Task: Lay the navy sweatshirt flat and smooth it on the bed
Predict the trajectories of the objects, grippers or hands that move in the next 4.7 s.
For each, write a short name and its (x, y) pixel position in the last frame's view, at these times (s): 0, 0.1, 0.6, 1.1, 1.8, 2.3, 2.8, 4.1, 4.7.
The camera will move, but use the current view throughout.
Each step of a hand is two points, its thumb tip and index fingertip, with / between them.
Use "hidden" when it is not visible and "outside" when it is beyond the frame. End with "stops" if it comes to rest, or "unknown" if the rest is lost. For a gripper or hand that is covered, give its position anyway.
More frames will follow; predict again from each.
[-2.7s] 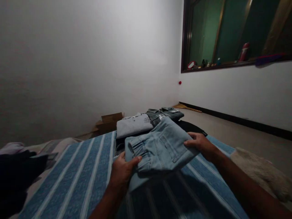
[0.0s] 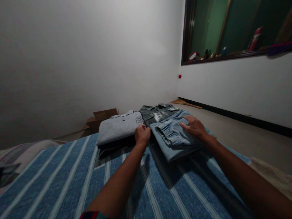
folded light blue jeans: (178, 135) (178, 133) (177, 131) (177, 131) (172, 130) (169, 132) (154, 147) hidden hidden
folded gray-green denim jacket: (158, 113) (158, 113) (158, 113) (160, 112) (161, 112) (160, 113) (159, 121) stops
right hand: (181, 123)/(182, 118) (175, 122)/(177, 117) (173, 124)/(175, 118) (172, 126)/(174, 123) (164, 125)/(162, 122) (158, 132)/(159, 125) (165, 146)/(164, 134) outside outside

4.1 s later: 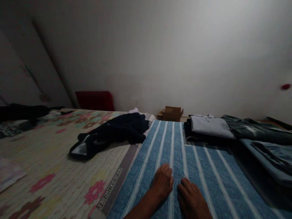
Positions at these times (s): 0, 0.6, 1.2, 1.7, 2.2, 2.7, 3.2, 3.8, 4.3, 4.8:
navy sweatshirt: (116, 132) (116, 132) (116, 130) (131, 140) (156, 156) (158, 163) (160, 165) (157, 169) (154, 174) (155, 174)
left hand: (172, 178)/(174, 173) (158, 162)/(159, 160) (107, 126)/(117, 130) unknown
right hand: (183, 195)/(178, 187) (183, 200)/(180, 190) (184, 195)/(178, 187) (184, 193)/(178, 186) (199, 177)/(194, 173) (200, 180)/(196, 175) (195, 190)/(193, 181) outside (170, 200)/(166, 197) (173, 183)/(170, 186)

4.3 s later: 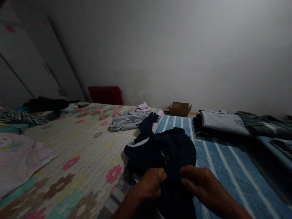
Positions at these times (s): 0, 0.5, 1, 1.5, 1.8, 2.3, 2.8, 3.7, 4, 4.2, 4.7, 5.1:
navy sweatshirt: (167, 161) (166, 162) (167, 164) (166, 165) (171, 169) (178, 176) (176, 176) (196, 168) (196, 169) (197, 169) (197, 160) (196, 146)
right hand: (183, 184)/(179, 182) (183, 171)/(180, 173) (179, 160)/(177, 159) (175, 154)/(173, 156) (192, 174)/(195, 177) (173, 148)/(172, 145) (179, 142)/(181, 149) (243, 133)/(241, 140) (235, 138)/(232, 140) (238, 142)/(234, 140) (249, 145)/(244, 142) (249, 137)/(246, 135)

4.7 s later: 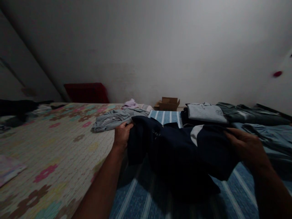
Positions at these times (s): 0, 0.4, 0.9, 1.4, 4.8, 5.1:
navy sweatshirt: (180, 152) (181, 139) (177, 141) (177, 143) (167, 155) (166, 153)
left hand: (134, 123)/(134, 122) (146, 120)/(144, 115) (156, 153)/(150, 158) (157, 139)/(149, 132) (155, 131)/(153, 128) (158, 129)/(155, 128)
right hand: (224, 133)/(221, 130) (225, 125)/(223, 124) (184, 161)/(182, 157) (180, 153)/(178, 156) unknown

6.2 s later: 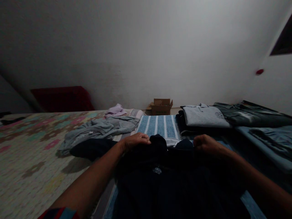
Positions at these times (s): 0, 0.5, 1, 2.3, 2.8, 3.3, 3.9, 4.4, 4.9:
navy sweatshirt: (164, 179) (164, 172) (164, 171) (169, 186) (171, 189) (171, 191) (171, 193) (170, 196) (170, 190)
left hand: (151, 144)/(146, 144) (144, 132)/(145, 128) (145, 133)/(147, 131) (125, 164)/(123, 172) unknown
right hand: (199, 151)/(197, 150) (192, 131)/(187, 126) (186, 131)/(184, 130) (227, 172)/(232, 184) (225, 178)/(224, 180) (261, 152)/(257, 149) (204, 175)/(210, 189) unknown

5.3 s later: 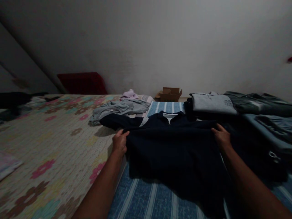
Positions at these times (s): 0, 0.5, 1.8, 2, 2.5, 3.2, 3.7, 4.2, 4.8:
navy sweatshirt: (172, 151) (173, 153) (173, 172) (171, 173) (172, 171) (173, 172) (174, 171) (174, 169) (174, 165)
left hand: (131, 131)/(128, 129) (140, 152)/(137, 142) (122, 196)/(119, 164) (125, 205)/(122, 168) (131, 203)/(122, 169) (126, 212)/(124, 183) (124, 213)/(124, 184) (123, 209)/(123, 186) (119, 188)/(122, 179)
right hand: (210, 128)/(214, 124) (212, 150)/(213, 150) outside/(221, 186) outside/(222, 190) outside/(220, 208) outside outside/(183, 214) outside/(186, 214) (203, 209)/(189, 205)

